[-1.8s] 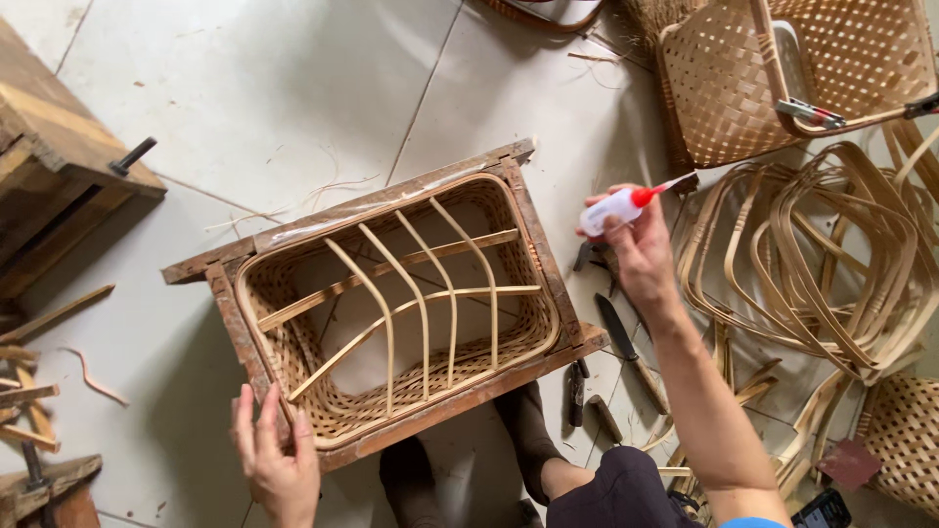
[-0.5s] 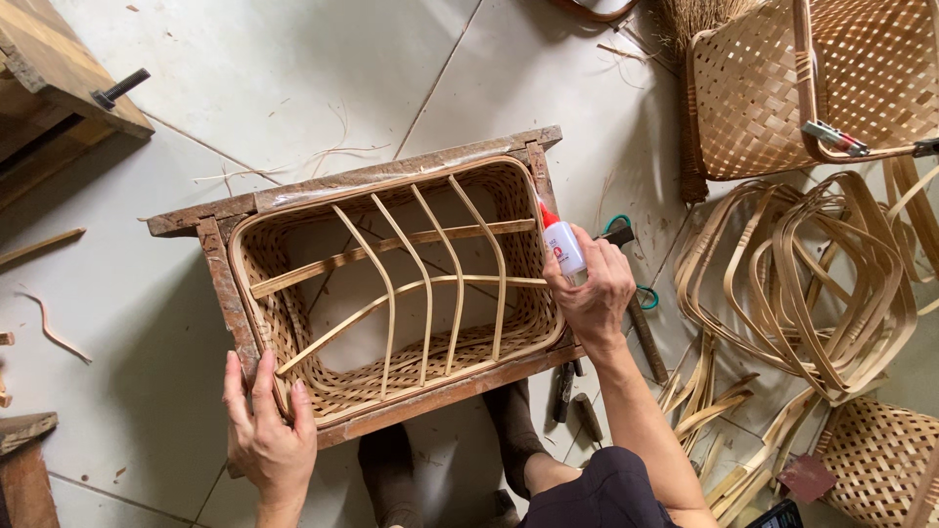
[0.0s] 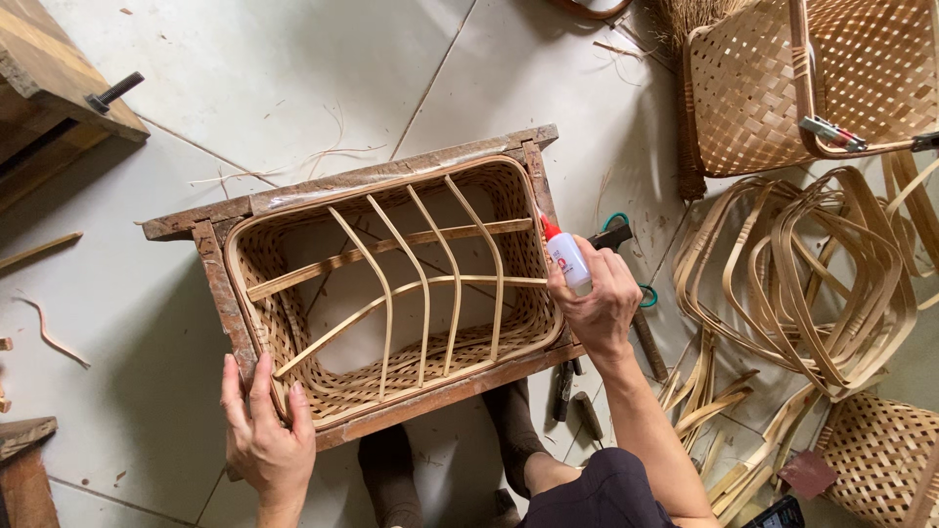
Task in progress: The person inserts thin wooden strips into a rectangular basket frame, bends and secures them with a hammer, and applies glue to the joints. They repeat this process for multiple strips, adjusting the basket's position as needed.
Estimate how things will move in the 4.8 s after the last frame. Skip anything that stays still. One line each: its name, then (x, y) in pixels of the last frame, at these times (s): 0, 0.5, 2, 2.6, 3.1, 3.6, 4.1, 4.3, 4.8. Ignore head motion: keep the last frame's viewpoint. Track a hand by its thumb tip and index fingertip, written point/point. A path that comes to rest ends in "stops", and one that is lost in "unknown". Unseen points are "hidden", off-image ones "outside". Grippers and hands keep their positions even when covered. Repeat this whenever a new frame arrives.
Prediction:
white glue bottle with red cap: (566, 257) (572, 272) (590, 333) (594, 342) (583, 367) (575, 363) (587, 361) (583, 358) (604, 353)
right hand: (558, 263)/(576, 237) (565, 281)/(584, 253) (581, 339)/(599, 311) (587, 350)/(603, 322) (589, 387)/(587, 349) (590, 372)/(569, 348) (603, 372)/(586, 345) (598, 371)/(579, 344) (619, 368)/(603, 340)

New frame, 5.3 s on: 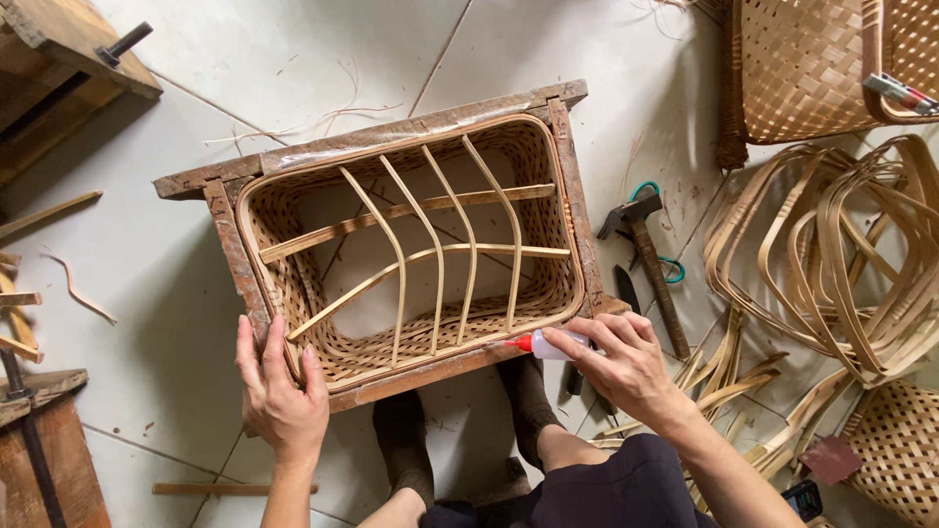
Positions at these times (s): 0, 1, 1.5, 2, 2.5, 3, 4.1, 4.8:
white glue bottle with red cap: (553, 343) (530, 351) (505, 350) (536, 341) (472, 354) (462, 357) (432, 358) (426, 362)
left hand: (308, 349)/(279, 318) (307, 347)/(278, 315) (306, 345)/(277, 315) (305, 344)/(276, 314) (297, 339)/(268, 310) (300, 336)/(267, 308) (281, 343)/(247, 316) (263, 352)/(232, 322)
right hand: (575, 354)/(549, 329) (552, 365)/(527, 335) (536, 360)/(500, 333) (569, 352)/(530, 324) (490, 361)/(466, 334) (486, 364)/(453, 339) (456, 364)/(421, 340) (450, 369)/(417, 342)

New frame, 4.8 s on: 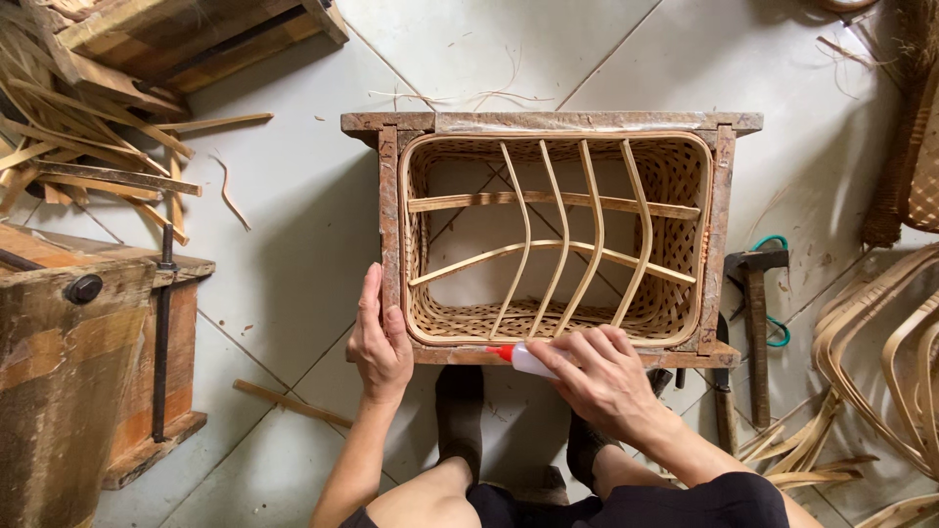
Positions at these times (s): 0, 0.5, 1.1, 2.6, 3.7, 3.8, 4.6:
white glue bottle with red cap: (533, 359) (509, 352) (545, 352) (431, 366) (421, 310) (424, 313) (423, 263)
left hand: (391, 305)/(370, 269) (393, 303)/(372, 267) (375, 290)/(369, 262) (357, 290)/(362, 271) stops
right hand: (551, 374)/(532, 339) (529, 364)/(503, 332) (551, 374)/(550, 330) (441, 366)/(423, 380) (430, 311)/(409, 318) (431, 315)/(410, 323) (428, 266)/(410, 273)

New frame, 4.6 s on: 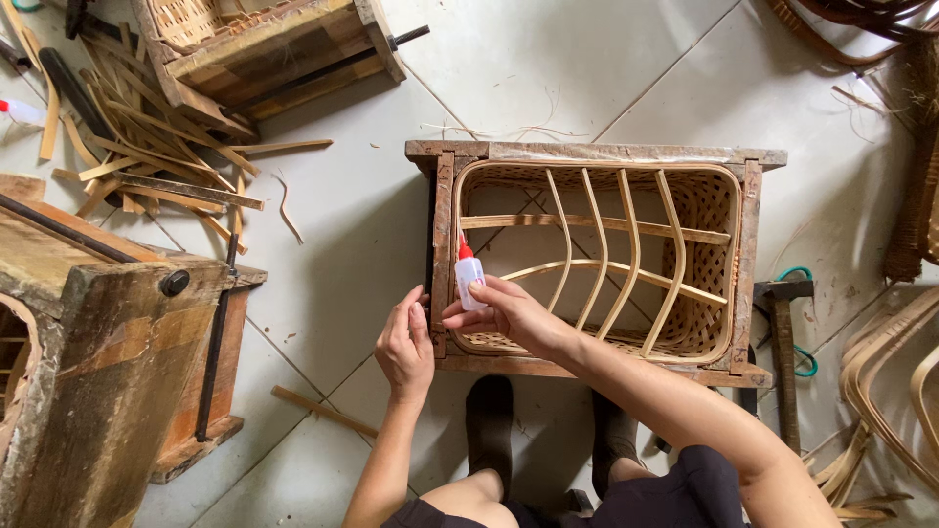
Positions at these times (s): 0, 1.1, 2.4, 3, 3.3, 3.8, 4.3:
white glue bottle with red cap: (469, 280) (467, 290) (579, 169) (608, 167) (619, 169) (635, 171) (650, 171)
right hand: (476, 282)/(456, 290) (474, 289)/(454, 302) (594, 187)/(579, 146) (630, 185)/(609, 148) (639, 186)/(619, 150) (665, 184)/(636, 151) (660, 193)/(653, 153)

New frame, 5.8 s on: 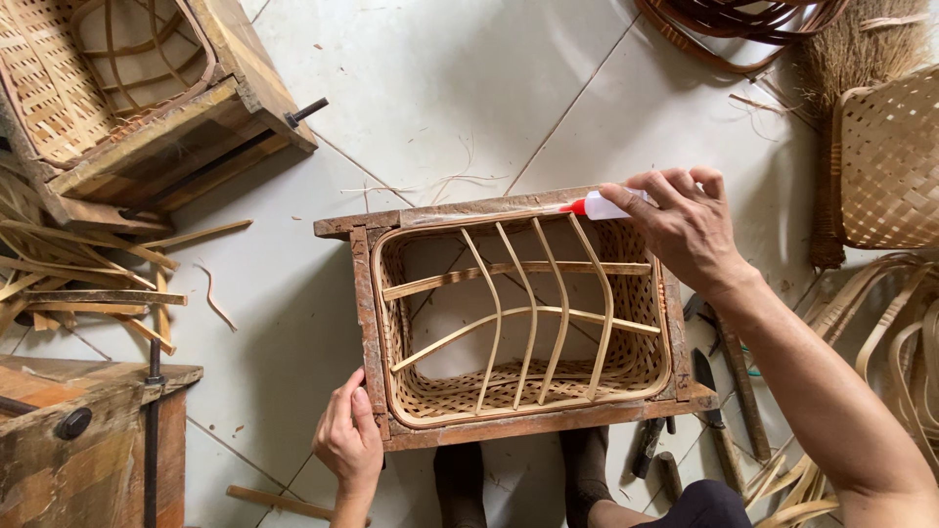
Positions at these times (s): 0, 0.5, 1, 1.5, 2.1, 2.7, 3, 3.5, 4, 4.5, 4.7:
white glue bottle with red cap: (606, 205) (618, 206) (640, 204) (649, 203) (674, 199) (673, 197) (669, 197) (626, 205) (630, 203) (661, 202) (659, 202)
right hand: (629, 218)/(605, 188) (634, 221)/(617, 188) (668, 213)/(641, 188) (670, 212)/(648, 187) (693, 207)/(673, 185) (695, 202)/(672, 182) (694, 199)/(667, 183) (646, 217)/(624, 191) (652, 211)/(627, 188) (675, 210)/(659, 187) (673, 211)/(656, 188)

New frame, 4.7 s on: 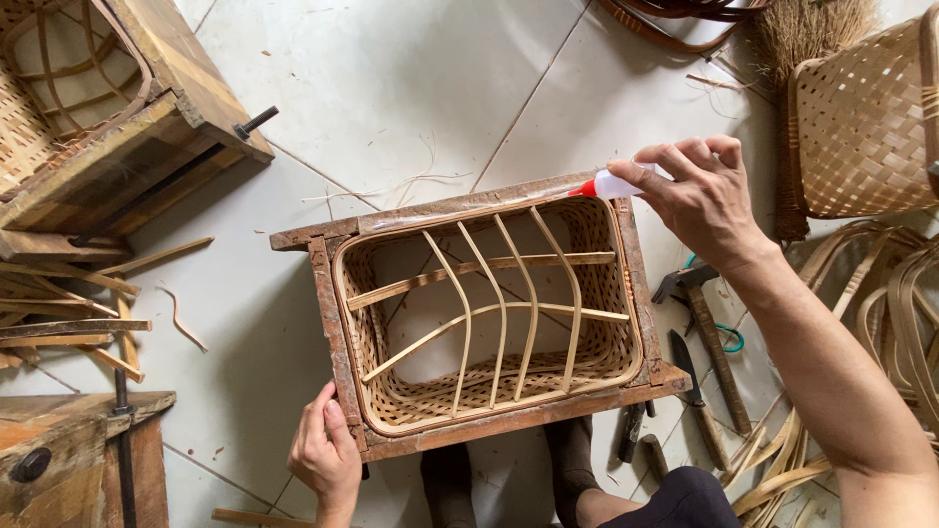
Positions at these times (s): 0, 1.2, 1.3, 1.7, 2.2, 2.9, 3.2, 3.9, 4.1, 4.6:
white glue bottle with red cap: (616, 182) (539, 202) (538, 202) (524, 203) (604, 191) (691, 210) stops
wooden frame holding a woven basket with cross strips: (486, 314) (490, 313) (490, 313) (489, 313) (486, 315) (458, 326) (469, 323) (456, 319) (475, 283) (467, 329)
left hand: (328, 402)/(330, 385) (331, 400)/(332, 383) (331, 400)/(332, 383) (330, 401)/(332, 383) (330, 403)/(330, 386) (310, 357)/(307, 328) (332, 352)/(322, 319) (261, 344)/(245, 324) (294, 355)/(274, 333) (330, 364)/(321, 341)
right hand: (631, 190)/(613, 168) (553, 213)/(537, 186) (552, 212)/(535, 184) (544, 209)/(518, 186) (607, 214)/(604, 170) (672, 219)/(701, 189) (633, 274)/(625, 263) (687, 271)/(695, 235) (642, 279)/(652, 244) (624, 298)/(622, 280)

